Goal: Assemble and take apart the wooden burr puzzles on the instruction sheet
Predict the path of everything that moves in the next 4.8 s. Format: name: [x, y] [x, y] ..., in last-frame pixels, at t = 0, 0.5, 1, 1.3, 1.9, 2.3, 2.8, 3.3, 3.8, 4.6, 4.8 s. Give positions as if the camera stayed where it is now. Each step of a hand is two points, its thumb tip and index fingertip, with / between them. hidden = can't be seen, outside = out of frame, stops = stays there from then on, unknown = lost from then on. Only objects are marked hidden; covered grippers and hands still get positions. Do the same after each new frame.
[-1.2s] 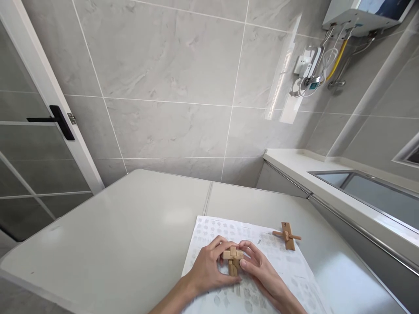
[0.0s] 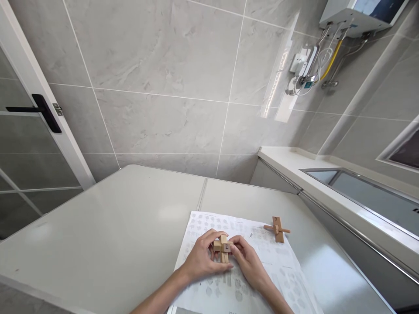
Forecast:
light wooden block burr puzzle: [222, 248] [224, 254] [242, 229] [251, 226] [262, 225] stops
flat brown C-notched puzzle piece: [278, 229] [278, 229] [278, 229] [278, 229] [278, 229] [278, 229] [280, 221] [285, 218] [247, 217] [225, 235] [227, 239]
left hand: [233, 270]/[229, 239] [231, 268]/[233, 244] [224, 255]/[225, 226] [225, 257]/[227, 236] [224, 254]/[229, 243] [222, 252]/[228, 247] [223, 251]/[227, 249] [223, 252]/[228, 250] [225, 245]/[223, 232] [225, 253]/[218, 219] [227, 260]/[222, 221]
right hand: [230, 243]/[227, 248] [229, 245]/[229, 258] [246, 229]/[244, 234] [251, 228]/[251, 230] [258, 228]/[261, 232] [271, 226]/[270, 224] [273, 229]/[278, 221] [270, 230]/[270, 218] [245, 235]/[237, 229] [230, 245]/[223, 246] [236, 238]/[230, 251]

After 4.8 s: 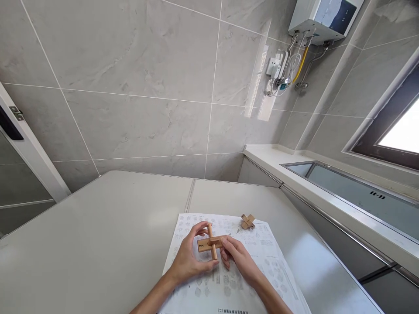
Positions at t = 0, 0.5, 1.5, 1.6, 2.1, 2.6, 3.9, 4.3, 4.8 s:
flat brown C-notched puzzle piece: [213, 241] [214, 245] [209, 250] [209, 249] [211, 247] [190, 215] [184, 222] stops
flat brown notched puzzle piece: [211, 243] [212, 246] [214, 246] [215, 244] [218, 227] [221, 224] [212, 235] stops
flat brown slotted puzzle piece: [212, 242] [214, 247] [215, 245] [214, 243] [221, 229] [223, 227] [215, 238] [221, 244] [223, 243]
left hand: [214, 262]/[208, 223] [216, 267]/[213, 228] [217, 269]/[218, 243] [217, 267]/[220, 247] [216, 252]/[216, 250] [193, 218]/[192, 219] [207, 229]/[206, 239] stops
right hand: [222, 238]/[218, 252] [222, 240]/[218, 251] [222, 240]/[224, 267] [221, 239]/[225, 266] [228, 229]/[223, 247] [229, 226]/[225, 243] [223, 237]/[215, 235] [225, 240]/[218, 234] [226, 239]/[220, 236]

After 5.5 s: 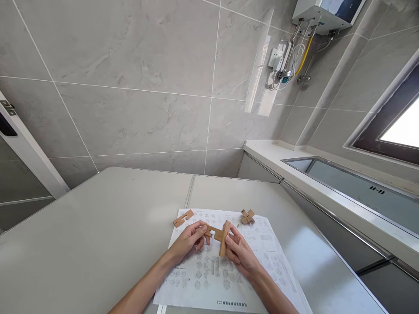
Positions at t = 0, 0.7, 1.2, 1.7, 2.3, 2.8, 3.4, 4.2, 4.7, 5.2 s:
light wooden block burr puzzle: [247, 217] [247, 217] [247, 217] [247, 217] [247, 217] [247, 217] [247, 217] [247, 217] [248, 217] [232, 226]
flat brown notched puzzle piece: [213, 232] [212, 229] [208, 225] [210, 231] [209, 234] [204, 234] [196, 225] [190, 218] [188, 218] [185, 217]
flat brown slotted puzzle piece: [224, 239] [225, 235] [227, 233] [223, 239] [219, 244] [206, 237] [200, 227] [193, 221] [194, 218] [191, 220]
left hand: [209, 227]/[209, 235] [207, 223]/[207, 232] [202, 220]/[201, 228] [207, 230]/[202, 238] [211, 242]/[211, 237] [209, 244]/[214, 227] [196, 232]/[204, 221] [192, 223]/[191, 211] [196, 224]/[196, 212] [206, 232]/[208, 223]
right hand: [226, 235]/[220, 228] [225, 232]/[219, 229] [226, 227]/[222, 226] [222, 233]/[223, 226] [221, 237]/[222, 229] [218, 245]/[213, 236] [219, 244]/[214, 236] [227, 230]/[227, 225] [239, 223]/[249, 215] unknown

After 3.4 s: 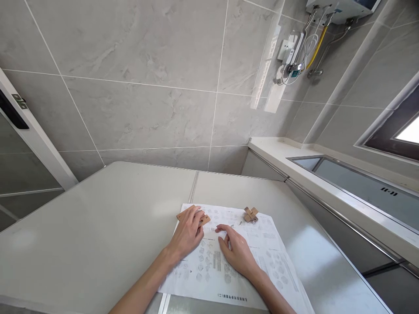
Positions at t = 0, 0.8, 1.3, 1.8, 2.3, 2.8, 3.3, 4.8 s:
light wooden block burr puzzle: [250, 215] [250, 215] [251, 214] [235, 221] [216, 231] [218, 239] [214, 234] [215, 229]
flat brown notched puzzle piece: [200, 219] [193, 212] [191, 212] stops
flat brown slotted puzzle piece: [204, 222] [196, 215] stops
left hand: [199, 226]/[207, 215] [196, 217]/[195, 205] [199, 218]/[200, 207] [209, 226]/[211, 217] [219, 241]/[220, 222] [221, 252]/[222, 227] [222, 251]/[217, 227] [214, 228]/[214, 230]
right hand: [222, 238]/[217, 230] [230, 225]/[230, 220] [242, 218]/[252, 211] unknown

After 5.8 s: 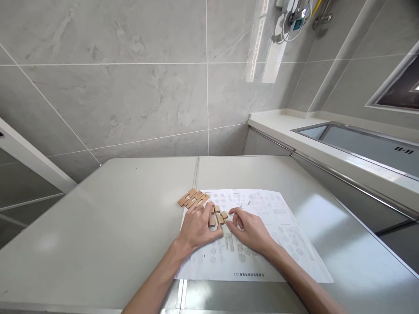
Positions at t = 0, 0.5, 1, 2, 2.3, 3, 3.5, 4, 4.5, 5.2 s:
light wooden block burr puzzle: [217, 217] [218, 217] [221, 222] [185, 220] stops
flat brown C-notched puzzle piece: [187, 197] [187, 197] [187, 197] [187, 197] [187, 197] [187, 197] [187, 197] [190, 193] [193, 189] [200, 189]
flat brown notched puzzle piece: [193, 200] [193, 200] [193, 200] [193, 200] [193, 200] [193, 200] [193, 200] [195, 197] [197, 194] [204, 194]
left hand: [217, 225]/[218, 211] [226, 225]/[220, 207] [229, 235]/[225, 210] [193, 224]/[184, 207] [176, 201]/[173, 197] [173, 193]/[171, 189] [180, 194]/[178, 197] unknown
right hand: [228, 221]/[229, 217] [228, 220]/[228, 215] [230, 219]/[225, 219] [238, 216]/[232, 218] stops

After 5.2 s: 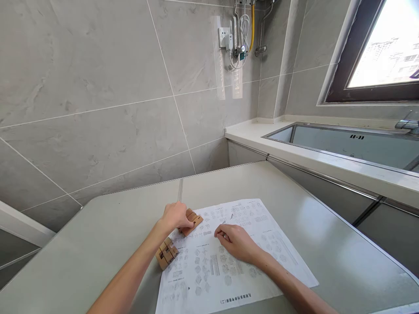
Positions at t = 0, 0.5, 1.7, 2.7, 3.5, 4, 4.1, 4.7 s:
flat brown C-notched puzzle piece: [187, 215] [191, 220] [208, 225] [206, 224] [207, 227] [211, 223] [212, 223] [217, 228]
flat brown notched puzzle piece: [191, 219] [194, 225] [213, 229] [210, 229] [210, 234] stops
flat brown slotted puzzle piece: [193, 225] [197, 231] [220, 237] [218, 235] [221, 229] [222, 221] [223, 219] [223, 217]
left hand: [192, 213]/[192, 210] [195, 225]/[194, 220] [214, 236]/[212, 234] [206, 233]/[210, 232] [207, 232]/[205, 241] [208, 226]/[212, 238] [209, 227]/[215, 237] [212, 231]/[214, 242]
right hand: [221, 235]/[216, 241] [221, 235]/[217, 241] [222, 234]/[217, 227] [215, 245]/[213, 227] [216, 239]/[218, 223] [223, 222]/[219, 213] [225, 220]/[220, 213] [230, 220]/[219, 214]

